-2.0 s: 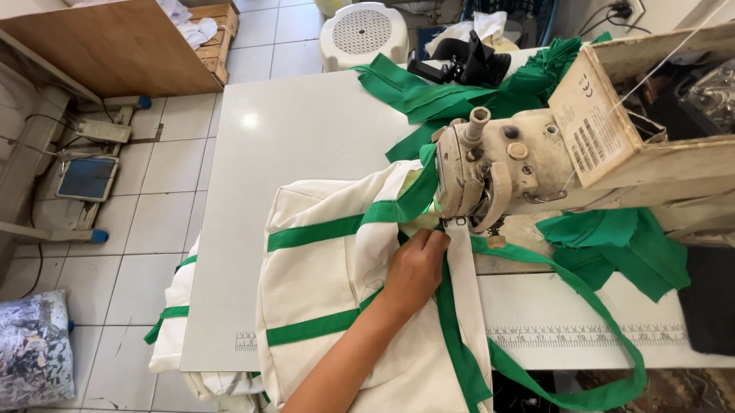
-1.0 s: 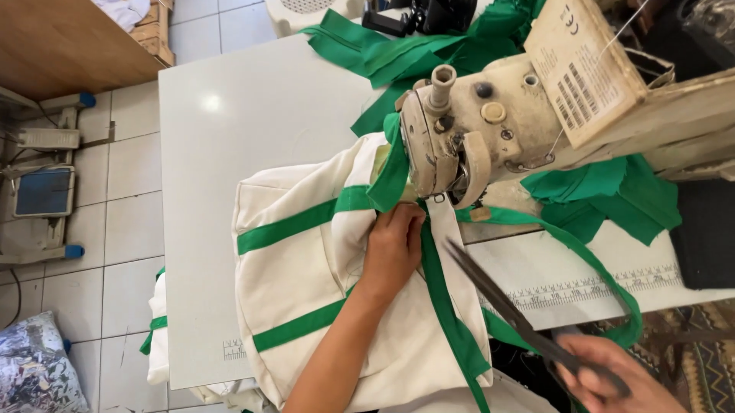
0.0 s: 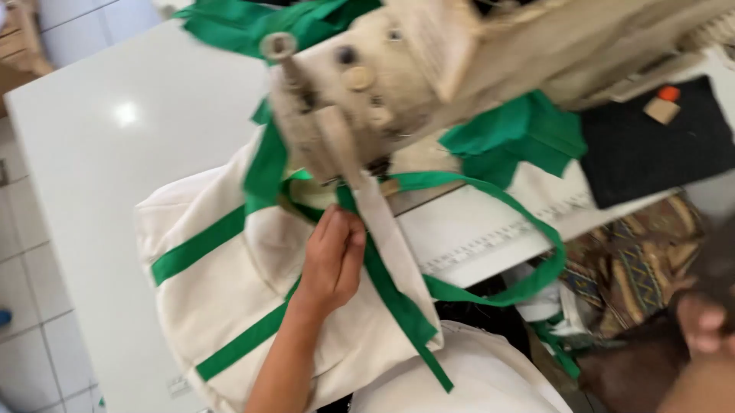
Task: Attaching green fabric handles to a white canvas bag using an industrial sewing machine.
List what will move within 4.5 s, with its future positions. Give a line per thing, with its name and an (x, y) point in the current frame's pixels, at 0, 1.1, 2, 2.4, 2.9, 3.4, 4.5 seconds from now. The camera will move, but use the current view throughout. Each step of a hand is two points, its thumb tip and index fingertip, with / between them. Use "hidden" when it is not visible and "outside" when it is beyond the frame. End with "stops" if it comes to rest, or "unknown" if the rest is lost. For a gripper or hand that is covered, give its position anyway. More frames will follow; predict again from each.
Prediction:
white canvas bag with green handles: (281, 281) (285, 292) (287, 286) (286, 286) (285, 283) (281, 277) (275, 267)
large black scissors: (714, 275) (648, 165) stops
left hand: (354, 234)/(355, 246) (389, 250)/(375, 223) (370, 226)/(372, 230) (376, 234)/(374, 230) (366, 254)/(371, 223) (360, 257)/(365, 226) (327, 220)/(336, 200)
right hand: (651, 294)/(642, 286) (397, 235)/(387, 213) (387, 232)/(376, 203) (384, 238)/(362, 214) (391, 237)/(363, 207) (387, 229)/(364, 198) (386, 228)/(360, 206)

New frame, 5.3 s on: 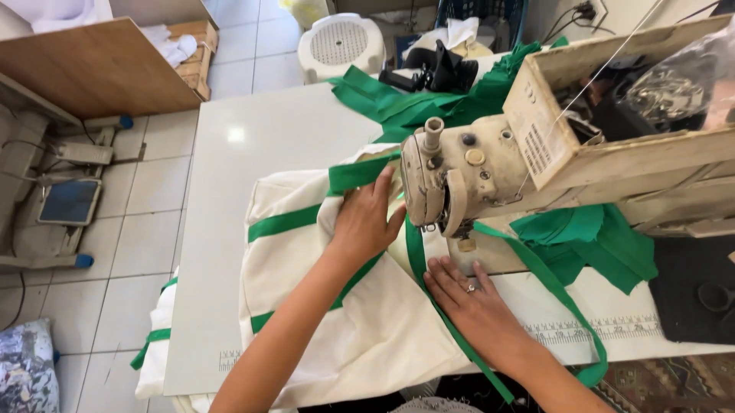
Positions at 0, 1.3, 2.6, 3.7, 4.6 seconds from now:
white canvas bag with green handles: (345, 275) (347, 276) (335, 281) (332, 288) (335, 296)
left hand: (404, 204)/(390, 167) (389, 206)/(379, 199) (370, 334)/(372, 249) (412, 366)/(422, 350) (458, 404)/outside
right hand: (451, 307)/(427, 276) (448, 305)/(426, 275) (434, 354)/(430, 284) (473, 350)/(462, 341) (469, 357)/(451, 357)

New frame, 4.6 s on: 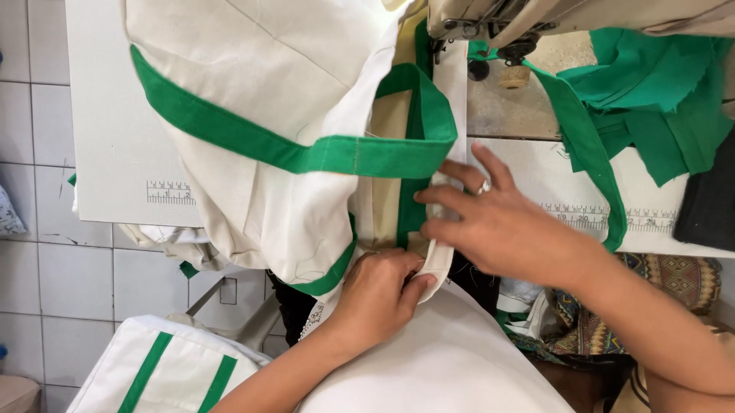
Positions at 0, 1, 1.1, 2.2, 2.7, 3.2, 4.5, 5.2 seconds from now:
white canvas bag with green handles: (299, 138) (301, 119) (300, 118) (294, 111) (300, 108) (300, 115) stops
left hand: (430, 279)/(408, 287) (409, 226)/(409, 229) (418, 221)/(419, 221) (407, 230)/(428, 215) (419, 214)/(438, 205) (415, 211)/(430, 216) (443, 238)/(448, 228) (431, 275)/(438, 231)
right hand: (457, 234)/(436, 232) (463, 246)/(445, 240) (467, 243)/(445, 239) (450, 249)/(436, 253) (453, 242)/(447, 247) (439, 241)/(435, 249) (457, 245)/(461, 249) (459, 248)/(459, 250)

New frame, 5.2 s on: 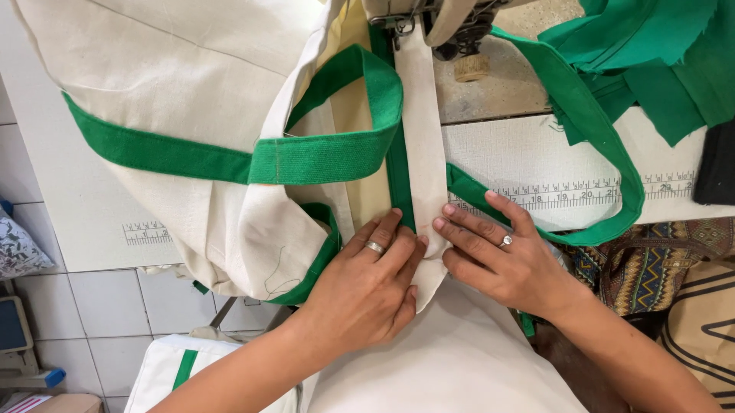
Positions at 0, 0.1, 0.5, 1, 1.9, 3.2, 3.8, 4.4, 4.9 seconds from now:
white canvas bag with green handles: (255, 140) (254, 141) (252, 141) (245, 131) (236, 127) (225, 94) (217, 72) (208, 68) (214, 71)
left hand: (419, 289)/(422, 238) (415, 288)/(421, 238) (407, 286)/(417, 245) (411, 200)/(405, 132) (409, 200)/(408, 119) (405, 171)/(409, 102) (401, 129)/(406, 90) (397, 197)/(391, 153) (393, 212)/(389, 154)
right hand: (446, 254)/(447, 256) (449, 255)/(441, 253) (448, 259)/(421, 240) (440, 258)/(422, 246) (427, 256)/(422, 253) (425, 223)/(415, 221) (427, 192)/(413, 187) (428, 180)/(414, 177) (447, 166)/(420, 176)

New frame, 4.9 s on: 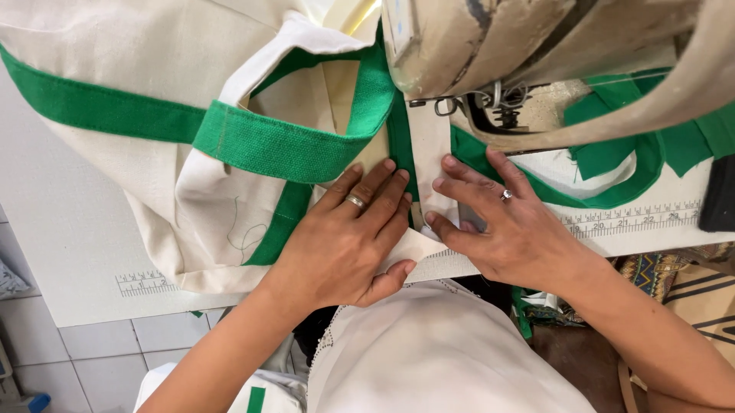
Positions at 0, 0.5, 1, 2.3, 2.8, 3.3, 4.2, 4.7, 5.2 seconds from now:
white canvas bag with green handles: (218, 124) (222, 124) (218, 119) (212, 45) (199, 25) (188, 14) (173, 28) (192, 23) (189, 19)
left hand: (417, 266)/(407, 201) (419, 263)/(419, 197) (412, 253)/(417, 185) (390, 192)/(404, 120) (358, 144)/(378, 90) (315, 46)/(325, 35) (415, 197)/(403, 137) (420, 199)/(419, 136) (401, 177)/(414, 112)
right hand: (467, 210)/(439, 221) (447, 222)/(437, 220) (446, 210)/(433, 208) (468, 143)/(438, 132) (455, 153)/(416, 138) (450, 156)/(418, 145) (430, 176)/(414, 142) (449, 160)/(428, 143) (441, 143)/(427, 131)

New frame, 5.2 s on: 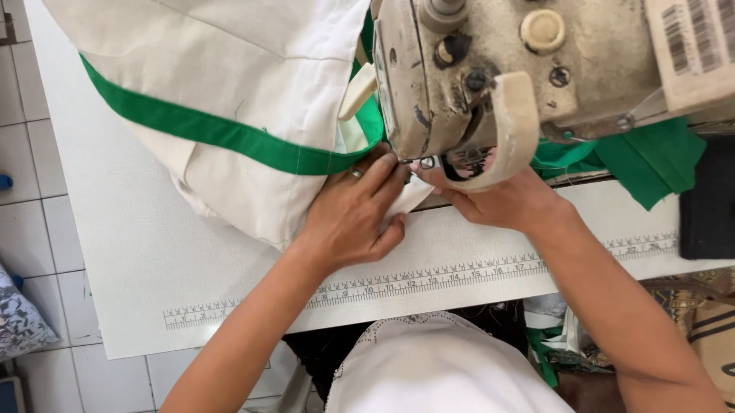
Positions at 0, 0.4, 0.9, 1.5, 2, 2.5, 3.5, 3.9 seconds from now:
white canvas bag with green handles: (247, 109) (238, 91) (270, 236) (243, 139) (236, 216) (244, 183) (233, 179) (247, 178)
left hand: (403, 215)/(410, 164) (350, 194)/(305, 155) (476, 354)/(434, 326) (391, 195)/(346, 120) (415, 300)/(420, 292) (395, 212)/(417, 168) (400, 207)/(397, 210) (401, 229)/(405, 207)
right hand: (433, 187)/(421, 178) (441, 178)/(426, 167) (442, 232)/(423, 226) (424, 246)/(403, 237) (423, 247)/(402, 237) (430, 251)/(421, 258) (438, 251)/(418, 250) (429, 197)/(424, 162)

